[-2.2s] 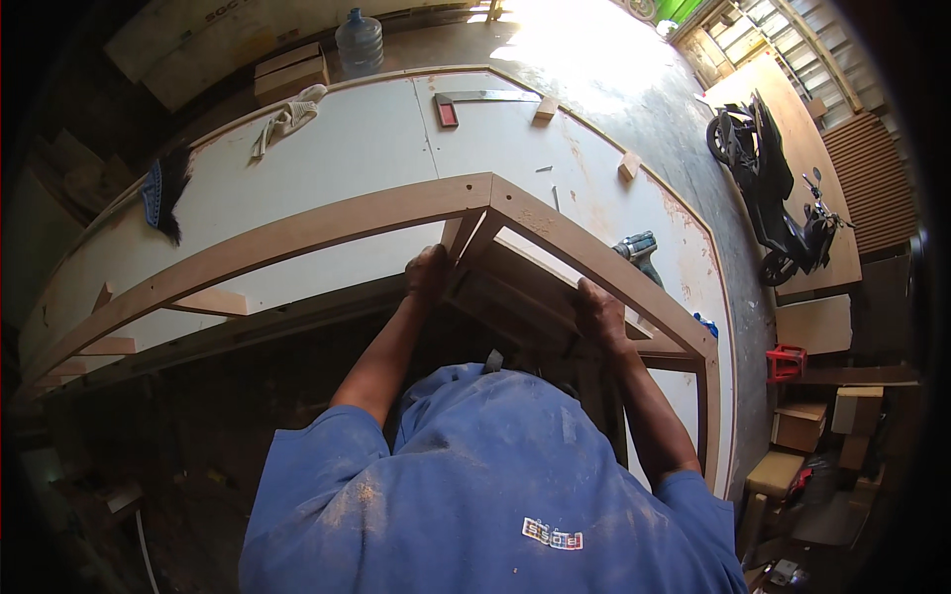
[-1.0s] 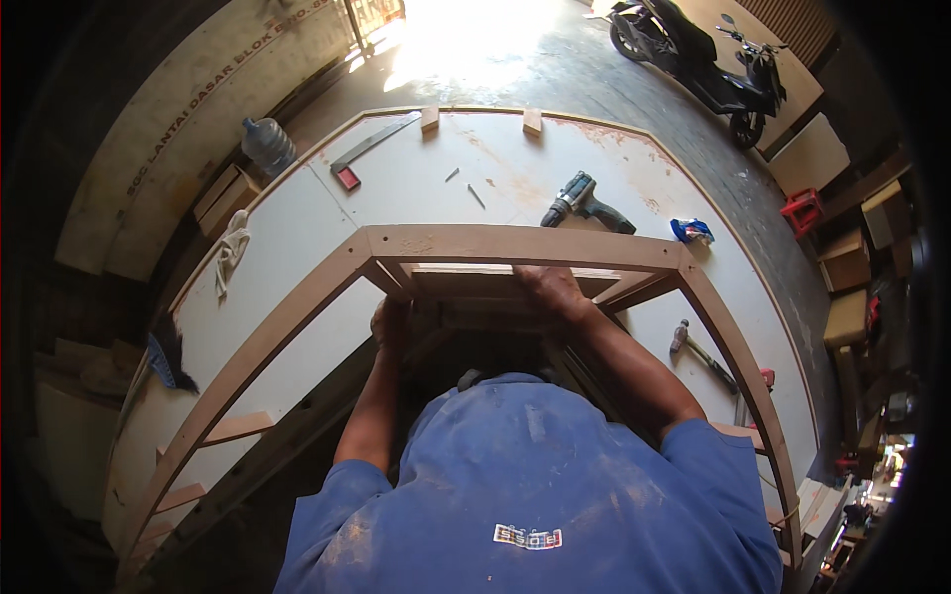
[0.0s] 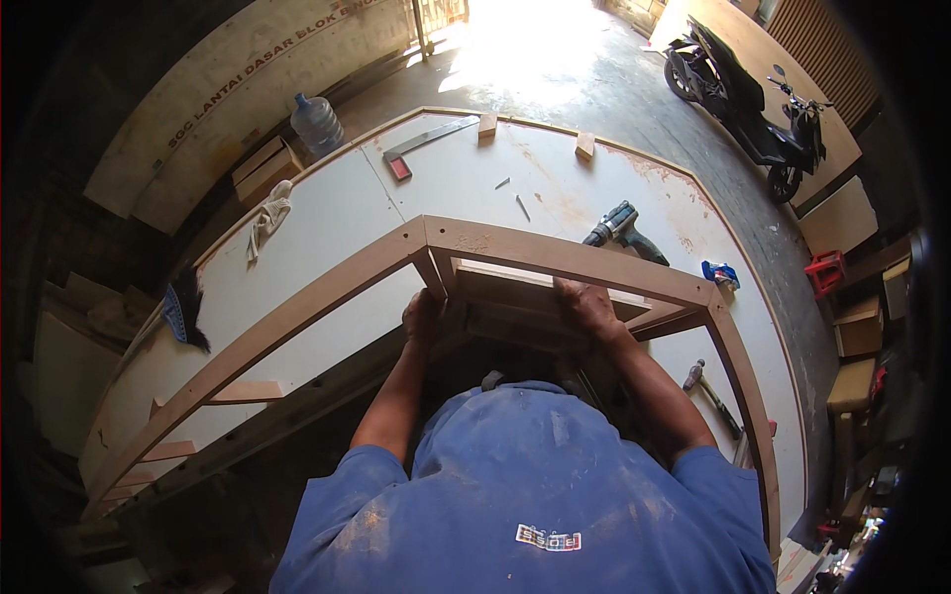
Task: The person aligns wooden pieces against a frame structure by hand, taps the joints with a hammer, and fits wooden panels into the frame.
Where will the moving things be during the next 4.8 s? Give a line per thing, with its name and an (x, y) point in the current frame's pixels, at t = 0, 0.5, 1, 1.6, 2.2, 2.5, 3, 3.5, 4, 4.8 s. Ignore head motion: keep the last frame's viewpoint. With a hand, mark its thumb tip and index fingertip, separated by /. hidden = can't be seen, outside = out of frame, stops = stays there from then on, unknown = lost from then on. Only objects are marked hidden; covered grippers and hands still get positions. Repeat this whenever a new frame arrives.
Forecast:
rectangular plywood panel: (541, 298) (543, 296) (544, 297) (550, 299) (550, 249) (542, 235) (544, 241) (545, 254) (548, 247) (551, 272)
left hand: (446, 298)/(432, 297) (448, 299)/(432, 297) (450, 301)/(435, 295) (449, 295)/(435, 302) (455, 303)/(438, 301) (419, 279)/(415, 280) (436, 237)/(409, 220) (444, 255)/(408, 217) (447, 251)/(417, 217) (442, 246)/(415, 214)
right hand: (566, 288)/(561, 279) (566, 288)/(562, 283) (567, 290)/(565, 285) (573, 288)/(569, 280) (564, 245)/(569, 229) (558, 220)/(562, 200) (562, 230)/(570, 214) (559, 246)/(567, 238) (570, 232)/(574, 216) (583, 352)/(588, 342)

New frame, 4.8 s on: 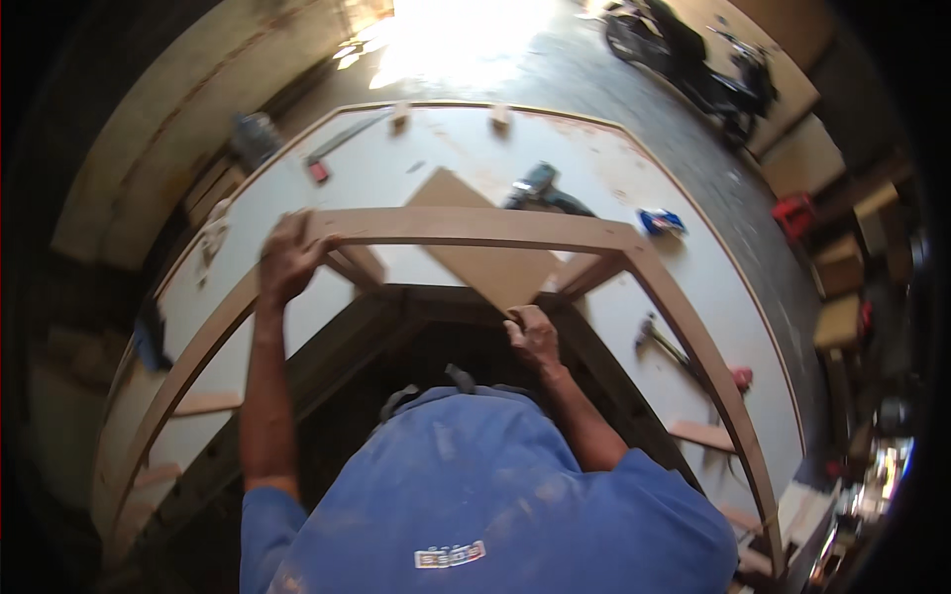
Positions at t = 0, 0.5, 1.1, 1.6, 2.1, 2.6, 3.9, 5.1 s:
hammer with black grip: hidden (678, 353) (519, 360) (363, 330) (366, 288) (382, 306) (260, 144) (307, 157)
left hand: (336, 238)/(311, 213) (345, 240)/(314, 215) (338, 230)/(314, 213) (319, 217)/(322, 209) (321, 219)/(325, 211) (322, 218)/(322, 212) (436, 200)/(425, 216) (432, 207)/(423, 220)
right hand: (513, 320)/(518, 310) (665, 354)/(673, 336) (524, 368)/(525, 351) (389, 315)/(369, 300) (383, 292)/(365, 275) (395, 309)/(373, 297) (291, 146)/(297, 154) (319, 159)/(323, 169)

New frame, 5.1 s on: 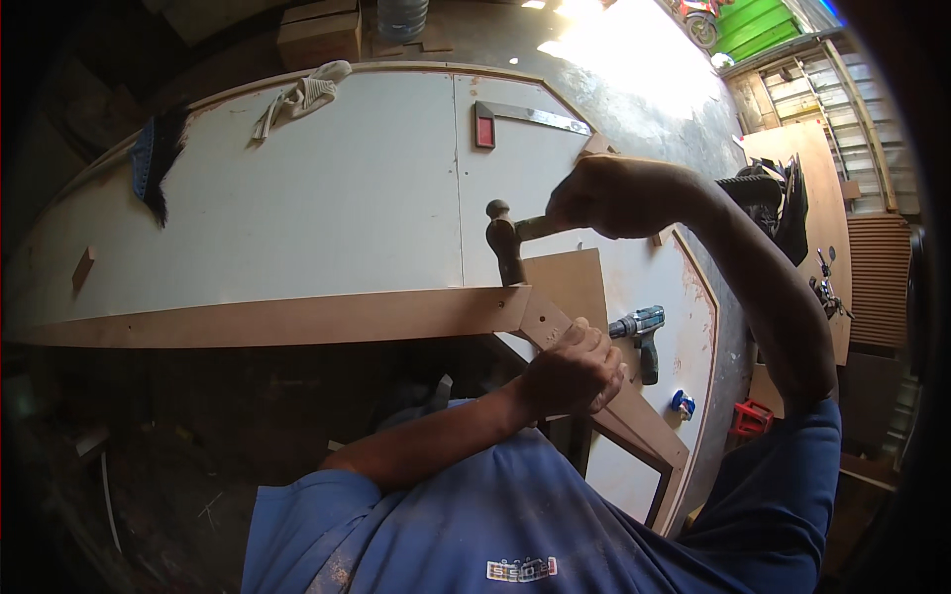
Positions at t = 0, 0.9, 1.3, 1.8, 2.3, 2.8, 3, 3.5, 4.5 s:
rectangular plywood panel: (569, 294) (569, 294) (569, 294) (569, 294) (569, 294) (562, 326) (570, 336) (559, 363) (551, 357)
hammer with black grip: (580, 218) (745, 404) (669, 456) (642, 462) (637, 503) stops
left hand: (620, 368)/(598, 362) (533, 283)/(509, 269) (521, 271)/(504, 259) (511, 257)/(495, 258) (516, 267)/(497, 265) (500, 312)/(492, 315) (503, 384)/(495, 380) (555, 381)/(576, 361) (565, 364)/(567, 361)
right hand: (574, 216)/(561, 223) (752, 416)/(744, 417) (668, 463)/(670, 464) (641, 466)/(642, 456) (703, 492)/(691, 489) (563, 387)/(568, 384) (570, 397)/(576, 388) (590, 410)/(594, 399) (580, 418)/(596, 403)

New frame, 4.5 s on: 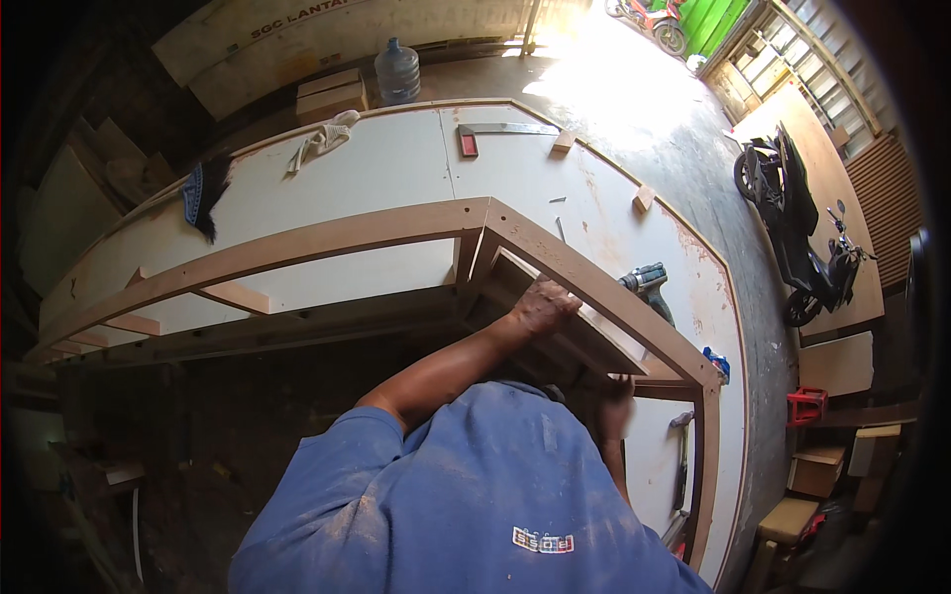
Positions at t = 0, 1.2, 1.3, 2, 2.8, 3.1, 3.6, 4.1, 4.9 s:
rectangular plywood panel: (565, 324) (566, 331) (565, 330) (565, 329) (558, 327) (584, 300) (573, 258) (580, 263) (580, 263)
hammer with black grip: (682, 460) (682, 460) (682, 460) (682, 460) (682, 460) (682, 460) (682, 460) (682, 460) (728, 433)
left hand: (571, 311)/(573, 309) (568, 318)/(565, 315) (569, 318)/(565, 316) (568, 320)/(566, 317) (570, 329)/(566, 317) (454, 209)/(441, 215) (467, 203)/(461, 199) (477, 186)/(462, 199) (438, 179)/(412, 207)
right hand: (610, 393)/(624, 374) (597, 356)/(609, 344) (597, 356)/(609, 344) (602, 358)/(608, 346) (604, 353)/(611, 346) (622, 309)/(627, 301) (599, 283)/(614, 281) (739, 452)/(737, 445) (720, 431)/(724, 432)

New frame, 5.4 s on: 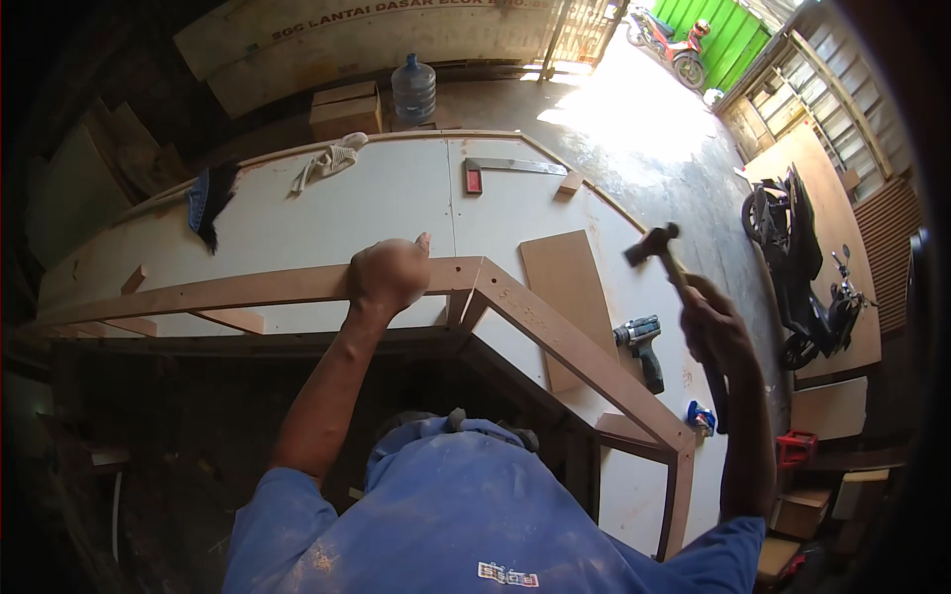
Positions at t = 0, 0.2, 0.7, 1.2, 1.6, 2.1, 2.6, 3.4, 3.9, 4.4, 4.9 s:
rectangular plywood panel: (571, 309) (571, 309) (571, 309) (571, 309) (571, 309) (571, 309) (571, 309) (571, 309) (571, 309) (570, 313) (539, 365)
hammer with black grip: (692, 304) (642, 261) (616, 248) (609, 245) (600, 248) (607, 276) (755, 438) (681, 511) (674, 506) (668, 501) (661, 496)
left hand: (424, 237)/(408, 267) (427, 238)/(411, 270) (423, 240)/(409, 272) (422, 238)/(410, 270) (423, 238)/(410, 269) (428, 237)/(415, 259) (497, 256)/(483, 258) (491, 250)/(473, 257) (492, 259)/(479, 263) (501, 265)/(491, 261) (522, 371)/(524, 356)
right hand: (692, 293)/(678, 289) (622, 240)/(612, 250) (591, 234)/(581, 248) (583, 229)/(575, 245) (589, 231)/(577, 243) (601, 265)/(595, 274) (748, 429)/(746, 430) (669, 492)/(669, 487) (743, 501)/(725, 495) (592, 364)/(600, 363) (593, 421)/(599, 397)

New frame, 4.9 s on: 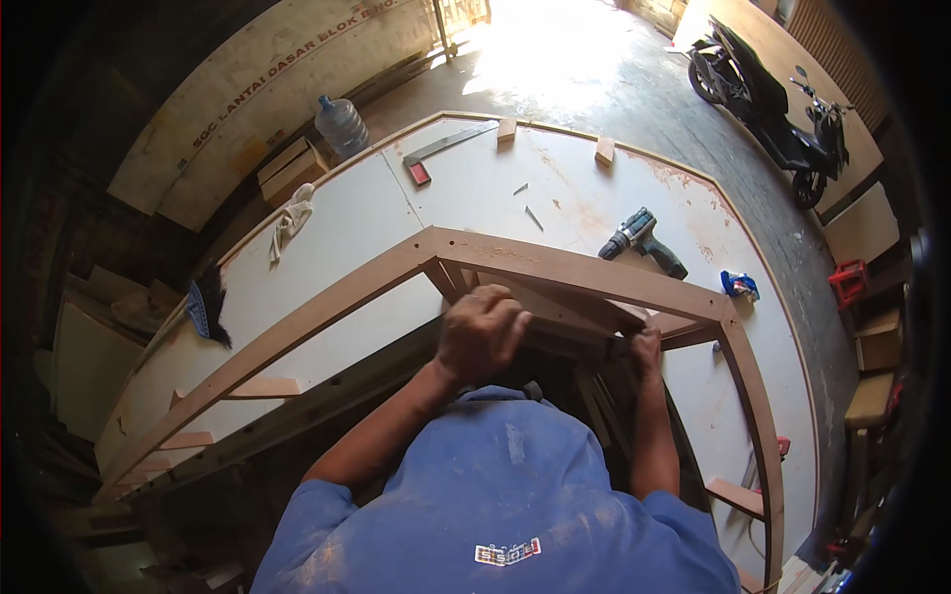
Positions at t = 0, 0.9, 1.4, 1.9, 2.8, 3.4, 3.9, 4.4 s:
rectangular plywood panel: (557, 307) (568, 315) (564, 315) (566, 310) (575, 317) stops
left hand: (522, 311)/(517, 297) (568, 300)/(564, 297) (560, 300)/(555, 302) (563, 299)/(558, 297) (562, 310)/(556, 296) (554, 309)/(551, 300) (552, 302)/(549, 289) (556, 306)/(552, 292)
right hand: (634, 337)/(630, 312) (642, 351)/(649, 332) (638, 356)/(641, 350) (616, 376)/(618, 368) (602, 381)/(605, 378) (609, 386)/(607, 383) (603, 408)/(605, 407) (599, 444)/(600, 444)

